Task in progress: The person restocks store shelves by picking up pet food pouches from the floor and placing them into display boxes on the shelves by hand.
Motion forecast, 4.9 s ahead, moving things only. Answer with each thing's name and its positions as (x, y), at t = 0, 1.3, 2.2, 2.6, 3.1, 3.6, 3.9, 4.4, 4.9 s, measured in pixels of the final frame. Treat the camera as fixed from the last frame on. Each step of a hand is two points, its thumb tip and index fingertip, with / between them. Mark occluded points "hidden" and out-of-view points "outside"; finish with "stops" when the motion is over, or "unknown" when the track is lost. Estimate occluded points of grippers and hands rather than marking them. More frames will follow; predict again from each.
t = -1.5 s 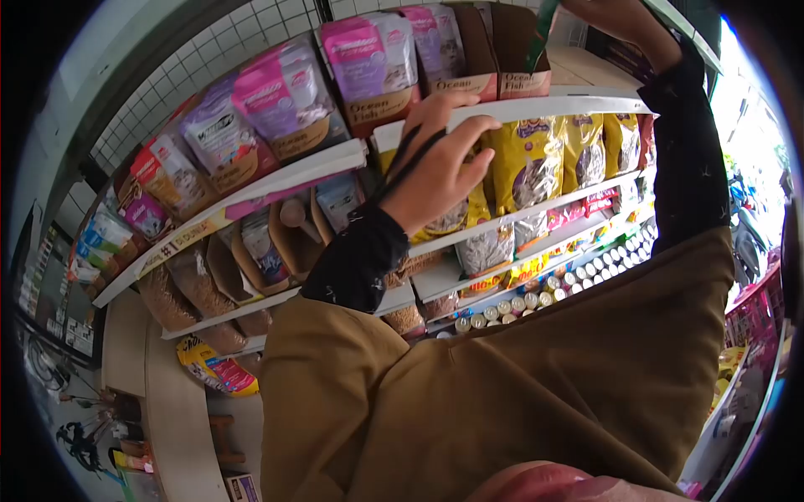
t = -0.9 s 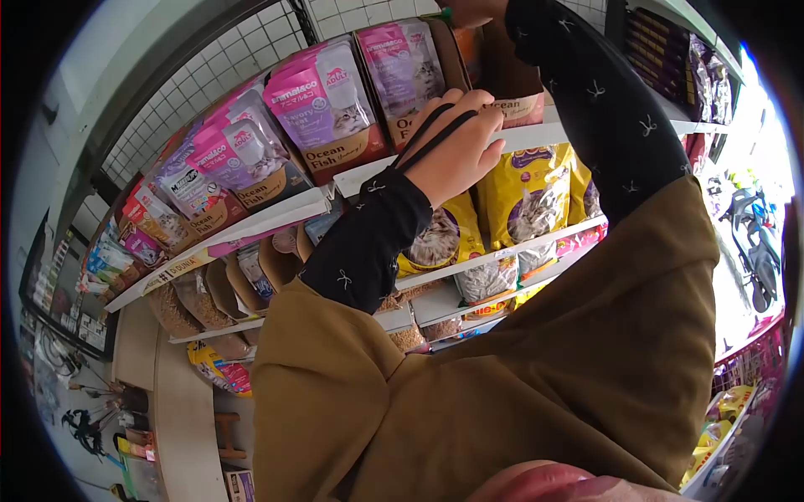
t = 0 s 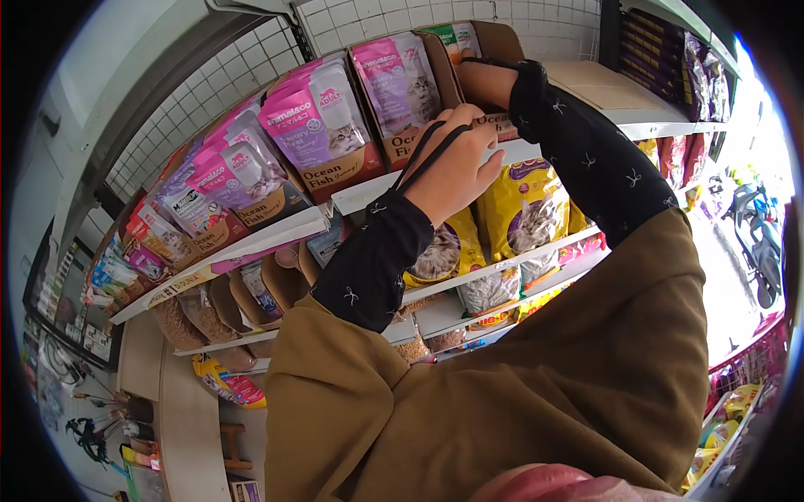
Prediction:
green and orange cat food pouch: hidden hidden hidden hidden (304, 443) (304, 443) (304, 443) (296, 441) (241, 428)
left hand: (496, 156)/(488, 145) (274, 435)/(277, 431) (229, 489)/(233, 487) (239, 467)/(242, 466) (283, 457)/(286, 456) (304, 458)/(308, 458) (310, 456)/(313, 456) (299, 449)/(302, 448) (244, 436)/(246, 432)
right hand: (468, 85)/(460, 79) (313, 426)/(313, 428) (231, 452)/(233, 451) (230, 436)/(231, 434) (271, 441)/(273, 440) (302, 442)/(303, 438) (320, 448)/(317, 444) (306, 449)/(303, 445) (249, 422)/(249, 419)

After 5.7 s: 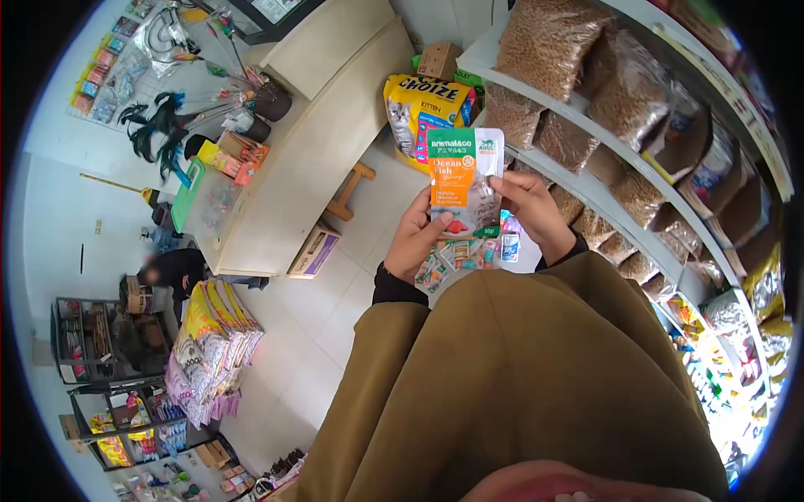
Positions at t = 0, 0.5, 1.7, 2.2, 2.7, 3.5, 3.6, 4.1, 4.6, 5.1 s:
green and orange cat food pouch: (466, 183) (493, 274) hidden hidden hidden hidden hidden hidden hidden hidden
left hand: (451, 215)/(447, 182) (464, 332)/(468, 279) unknown
right hand: (493, 182)/(479, 182) (536, 302)/(517, 298) unknown

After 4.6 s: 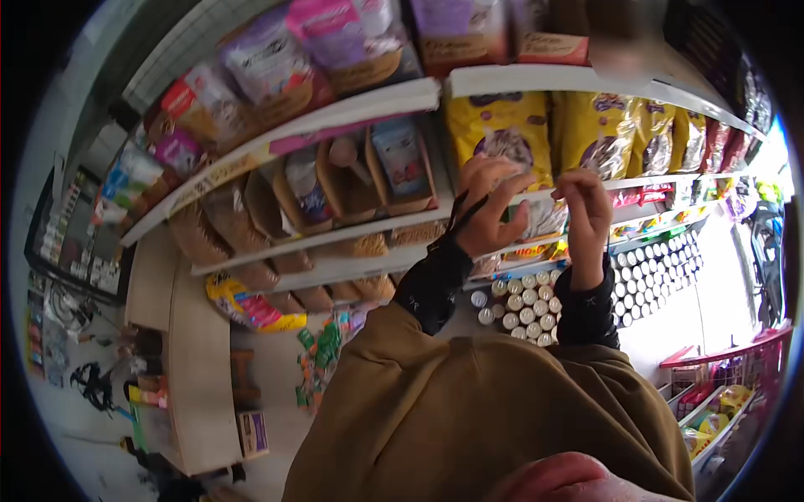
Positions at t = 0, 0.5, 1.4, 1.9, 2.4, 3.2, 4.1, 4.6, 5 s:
green and orange cat food pouch: hidden hidden (315, 395) (315, 395) (315, 395) (315, 395) (290, 382) (221, 345) (187, 331)
left hand: (522, 204)/(529, 181) (296, 380)/(298, 374) (233, 447)/(235, 444) (238, 417)/(240, 416) (279, 413)/(281, 412) (314, 410)/(312, 409) (290, 395)/(293, 394) (223, 363)/(222, 358) (193, 355)/(187, 344)
right hand: (569, 187)/(565, 179) (344, 344)/(337, 341) (240, 393)/(236, 391) (239, 381)/(239, 382) (288, 390)/(290, 389) (324, 405)/(325, 399) (294, 387)/(299, 378) (227, 353)/(227, 337) (196, 346)/(190, 323)

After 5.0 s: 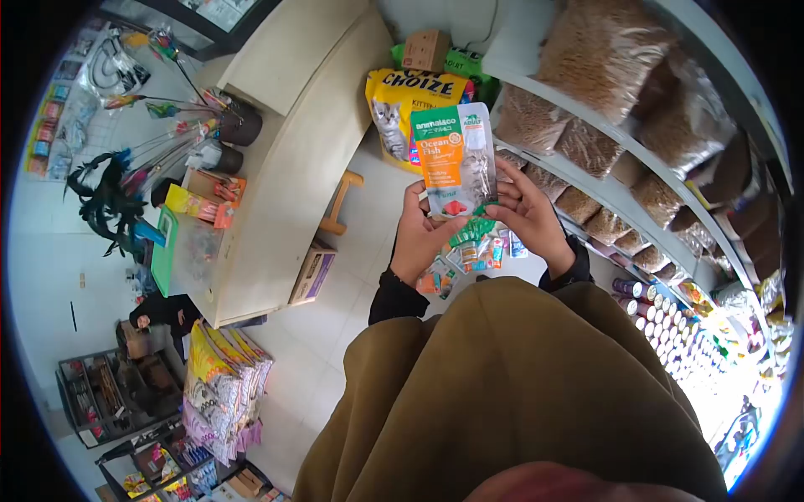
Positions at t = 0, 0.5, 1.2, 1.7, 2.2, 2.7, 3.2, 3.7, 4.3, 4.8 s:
green and orange cat food pouch: (455, 161) (489, 267) (680, 378) (734, 407) (755, 385) hidden hidden hidden hidden hidden
left hand: (463, 223)/(436, 185) (482, 354)/(470, 295) (636, 434)/(660, 407) (705, 421)/(725, 398) (733, 392)/(751, 369) unknown
right hand: (493, 213)/(496, 161) (523, 351)/(547, 291) (661, 433)/(699, 404) unknown

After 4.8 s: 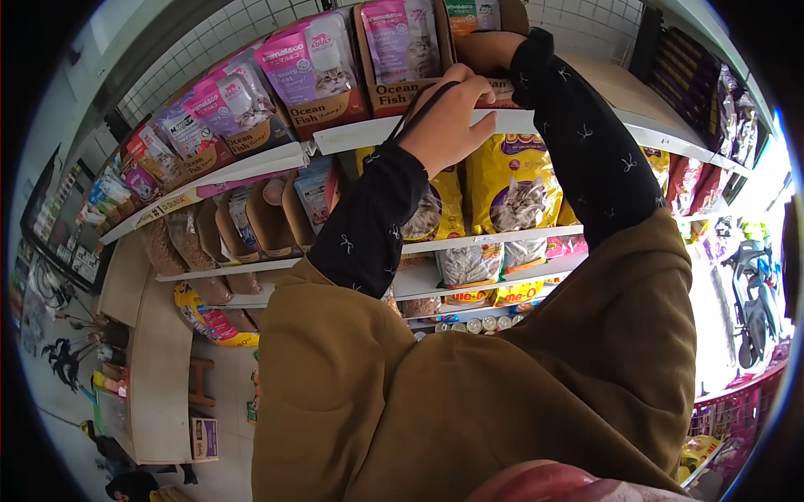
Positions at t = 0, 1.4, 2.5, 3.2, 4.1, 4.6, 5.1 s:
left hand: (493, 117)/(486, 100) (278, 355)/(279, 352) (180, 433)/(182, 430) (161, 413)/(164, 412) (221, 429)/(224, 429) (256, 429)/(258, 429) (267, 424)/(266, 425)
right hand: (458, 60)/(454, 53) (354, 327)/(348, 340) (194, 391)/(195, 390) (156, 372)/(159, 374) (226, 412)/(228, 411) (258, 415)/(260, 413) (269, 420)/(270, 419)

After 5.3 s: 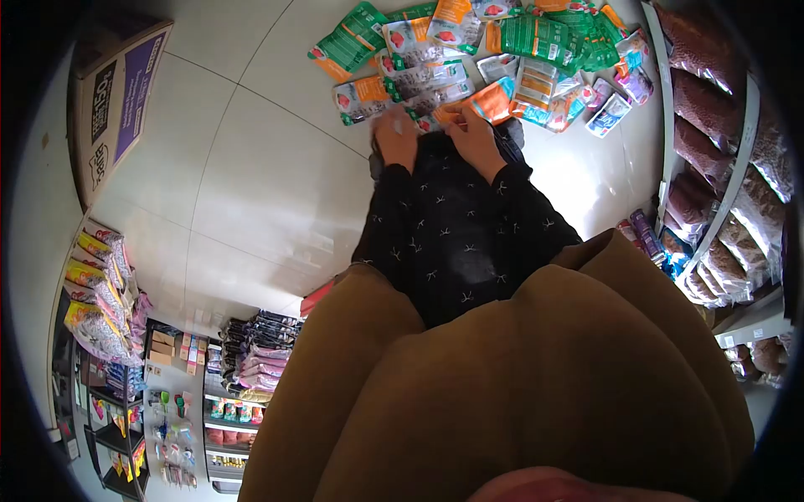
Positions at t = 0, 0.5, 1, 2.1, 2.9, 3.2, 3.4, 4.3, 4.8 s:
green and orange cat food pouch: (348, 41) (357, 42) (430, 120) (422, 130) hidden hidden hidden outside outside
orange and teal pouch: (479, 105) (497, 104) (497, 104) (497, 104) hidden hidden hidden hidden hidden
silver, green and orange pouch: (454, 111) (434, 111) (457, 72) (494, 72) hidden hidden hidden hidden hidden
left hand: (410, 118)/(389, 103) (358, 71)/(335, 39) (394, 130)/(396, 122) (424, 154)/(411, 140) unknown
right hand: (447, 122)/(447, 110) (441, 113)/(439, 103) (447, 95)/(455, 76) (539, 111)/(554, 107) unknown

